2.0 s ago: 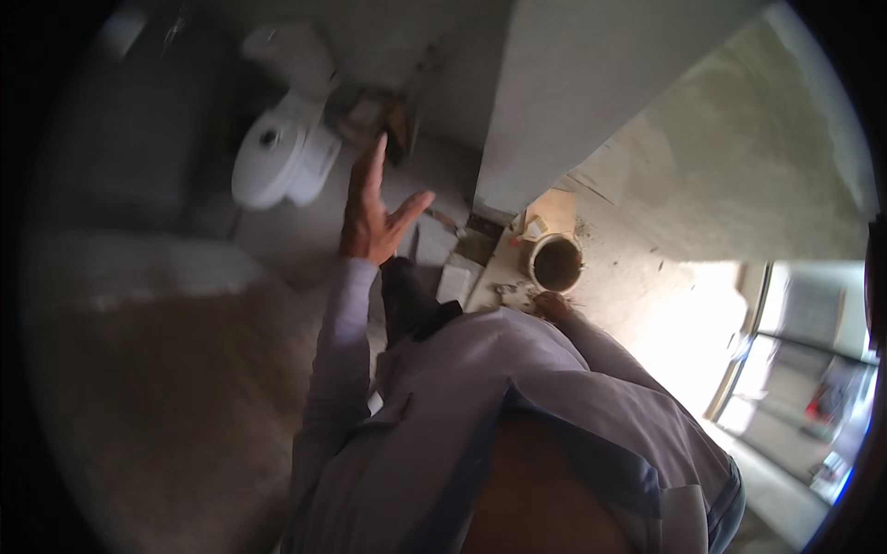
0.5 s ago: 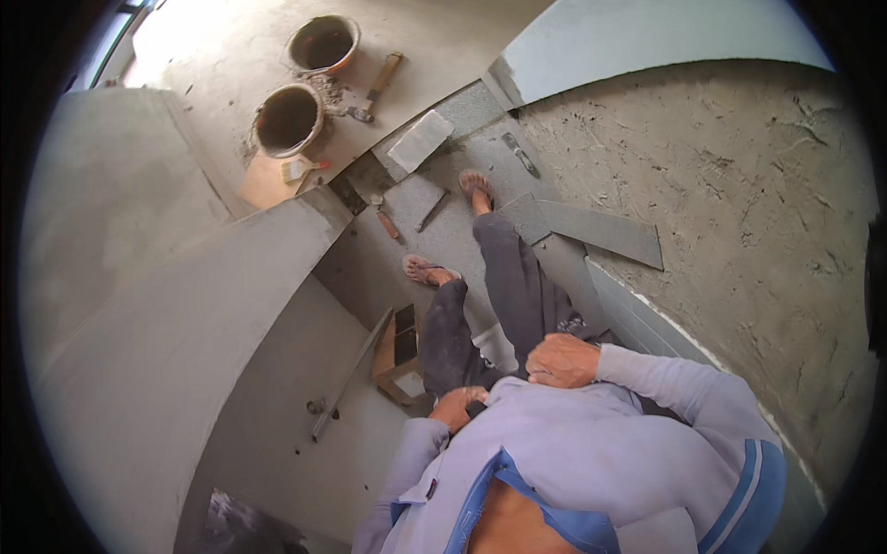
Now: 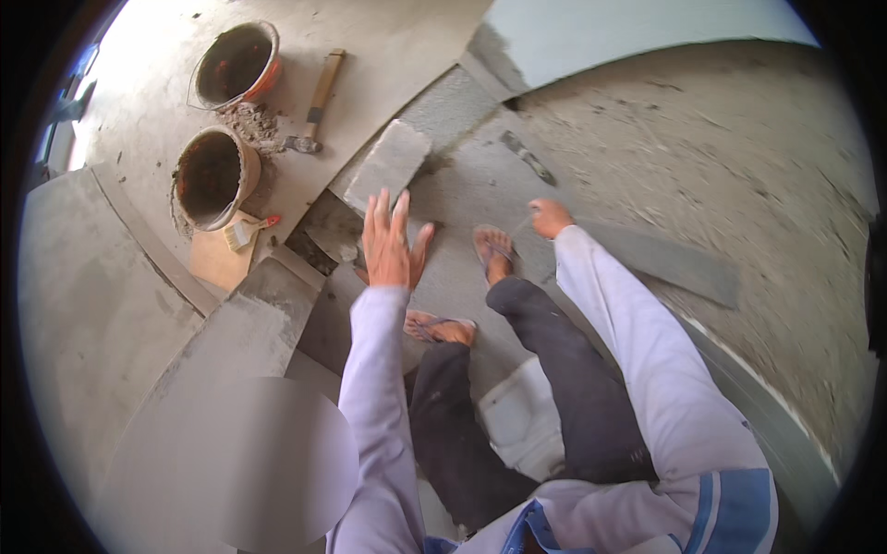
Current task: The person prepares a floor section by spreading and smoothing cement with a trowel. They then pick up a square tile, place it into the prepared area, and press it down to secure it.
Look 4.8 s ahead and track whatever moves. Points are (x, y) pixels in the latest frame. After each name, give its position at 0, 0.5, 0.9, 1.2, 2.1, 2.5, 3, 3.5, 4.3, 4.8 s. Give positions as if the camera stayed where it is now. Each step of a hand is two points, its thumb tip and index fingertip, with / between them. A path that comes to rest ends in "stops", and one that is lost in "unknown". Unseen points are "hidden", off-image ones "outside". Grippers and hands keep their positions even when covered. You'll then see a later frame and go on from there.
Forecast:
small putty knife with dark handle: (528, 158) (528, 158) (528, 158) (497, 139) (481, 154) (477, 166) (474, 170) (487, 151) (433, 220) (448, 191)
left hand: (426, 230)/(405, 197) (422, 165)/(408, 130) (409, 159)/(397, 124) (404, 159)/(393, 126) unknown
right hand: (537, 217)/(533, 209) (537, 167)/(533, 145) (497, 157)/(492, 144) (486, 124)/(484, 115) (476, 136)/(474, 128) (480, 158)/(479, 147) (475, 143)/(475, 143) (488, 135)/(485, 133) (427, 206)/(423, 198) (468, 190)/(465, 173)

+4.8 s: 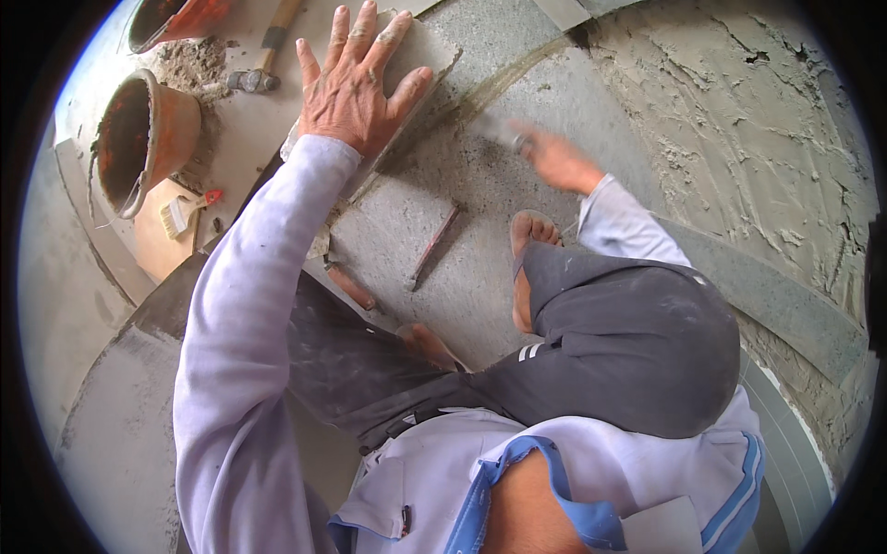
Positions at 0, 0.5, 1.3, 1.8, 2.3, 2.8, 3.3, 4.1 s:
small putty knife with dark handle: (507, 136) (491, 157) (474, 133) (487, 141) (472, 115) (574, 128) (542, 154) (502, 175)
hollow concrete block: (384, 90) (384, 90) (384, 90) (384, 90) (384, 90) (384, 90) (385, 86) (394, 114)
right hand: (522, 149)/(517, 124) (502, 160)/(483, 130) (495, 157)/(464, 128) (511, 169)/(486, 138) (483, 119)/(460, 118) (575, 155)/(567, 130) (550, 179)/(543, 146) (450, 226)/(423, 212)

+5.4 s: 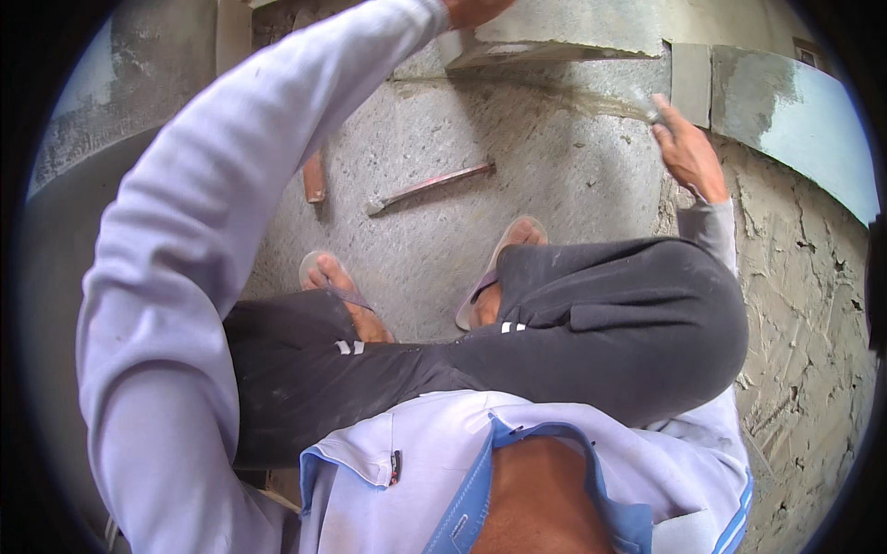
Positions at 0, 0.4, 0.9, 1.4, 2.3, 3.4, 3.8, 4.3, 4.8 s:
small putty knife with dark handle: (656, 114) outside outside outside (382, 122) (329, 57) (306, 46) (282, 38) outside
pointed trowel with orange handle: (313, 166) (313, 166) (313, 166) (313, 166) (290, 175) (230, 248) (216, 251) stops
left hand: outside (434, 21)/(426, 16) (462, 43)/(437, 43) (492, 67)/(454, 53) (317, 218)/(293, 204) (272, 268)/(253, 277) (212, 267)/(211, 275) unknown
right hand: (652, 120)/(651, 102) (656, 4)/outside outside outside (441, 157)/(423, 117) (397, 98)/(369, 70) (364, 75)/(337, 56) (340, 72)/(310, 46) outside

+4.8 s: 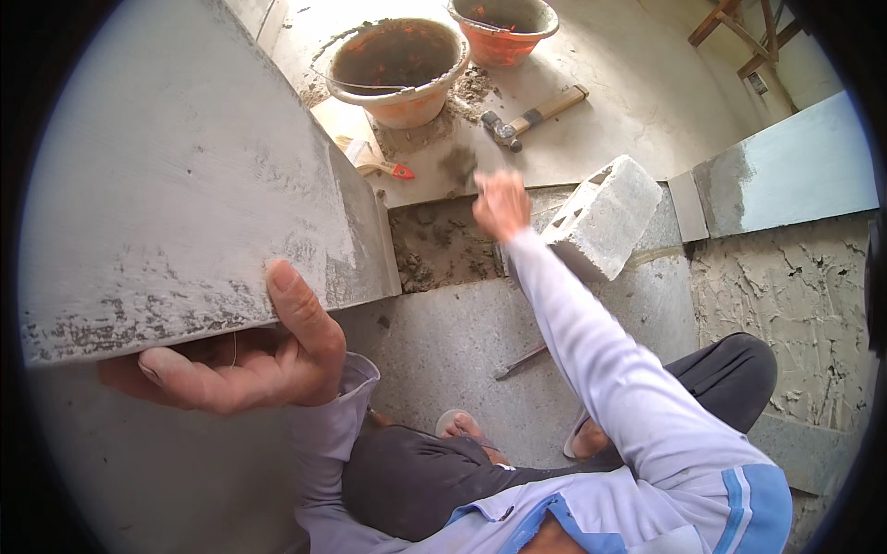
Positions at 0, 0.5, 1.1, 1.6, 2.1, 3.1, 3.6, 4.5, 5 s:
small putty knife with dark handle: (474, 180) (498, 246) (424, 202) (453, 235) (448, 248) (444, 236) (473, 185) (415, 222) (422, 247)
left hand: (258, 257)/(123, 343) (263, 241)/(107, 330) (256, 255)/(112, 352) (279, 258)/(125, 345) (291, 254)/(132, 309) (264, 259)/(128, 353) (265, 265)/(142, 352) (296, 252)/(135, 321) (283, 248)/(141, 304)
right hand: (484, 192)/(474, 173) (516, 272)/(506, 251) (433, 226)/(431, 217) (487, 250)/(472, 235) (470, 262)/(455, 244) (466, 255)/(450, 233) (487, 201)/(479, 187) (425, 245)/(429, 240) (431, 250)/(433, 252)

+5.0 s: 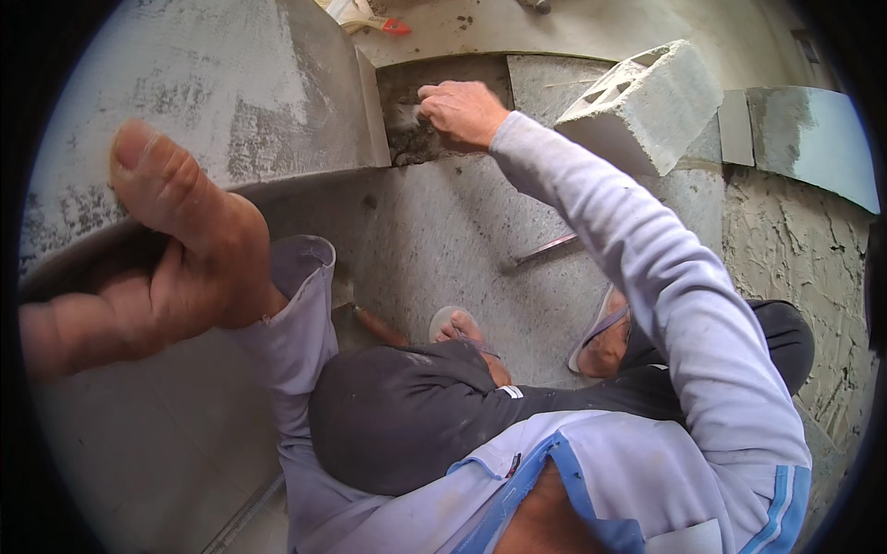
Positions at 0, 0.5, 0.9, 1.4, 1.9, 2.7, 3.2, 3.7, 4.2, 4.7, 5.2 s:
small putty knife with dark handle: (419, 112) (416, 121) (452, 116) (443, 91) (526, 148) (466, 148) (498, 92) (439, 100) (406, 86) (426, 115) (465, 95)
right hand: (429, 115)/(433, 118) (419, 126)/(429, 129) (486, 131)/(473, 120) (468, 117)/(459, 104) (554, 175)/(538, 143) (490, 168)/(474, 141) (514, 113)/(514, 100) (453, 125)/(455, 117) (423, 116)/(428, 111) (438, 133)/(445, 127) (471, 115)/(479, 106)

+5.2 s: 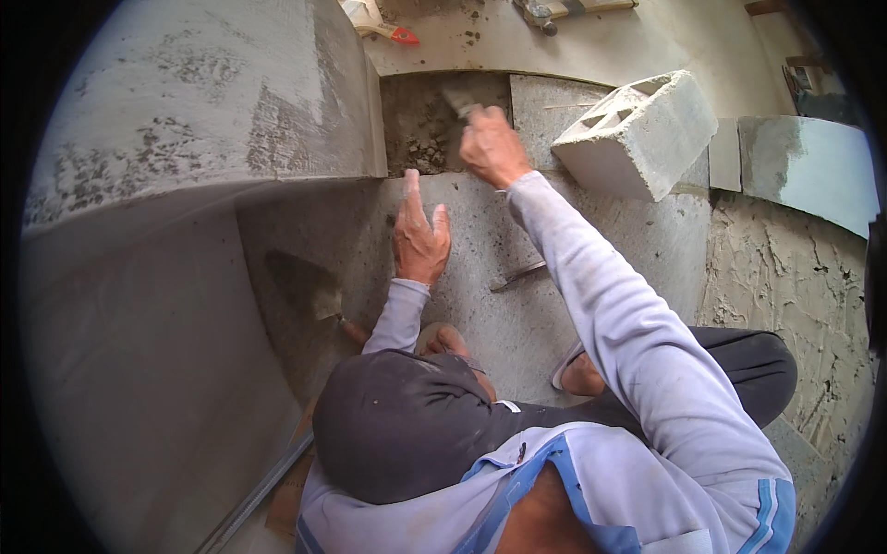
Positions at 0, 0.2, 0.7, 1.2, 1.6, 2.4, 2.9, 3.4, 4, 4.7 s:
small putty knife with dark handle: (466, 111) (448, 149) (490, 163) (466, 164) (491, 114) (483, 113) (492, 115) (418, 109) (527, 129) (515, 196)
left hand: (439, 209)/(409, 170) (422, 194)/(394, 153) (426, 176)/(405, 135) (443, 176)/(424, 142) (480, 92)/(451, 62) (454, 199)/(407, 162) (440, 202)/(409, 163) (427, 210)/(408, 169) (435, 217)/(412, 183) (415, 226)/(386, 200)
right hand: (470, 131)/(478, 122) (470, 162)/(472, 149) (515, 178)/(499, 160) (489, 179)/(469, 155) (508, 131)/(505, 118) (481, 135)/(481, 130) (482, 126)/(489, 107) (441, 88)/(443, 86) (520, 112)/(523, 96) (506, 190)/(518, 169)

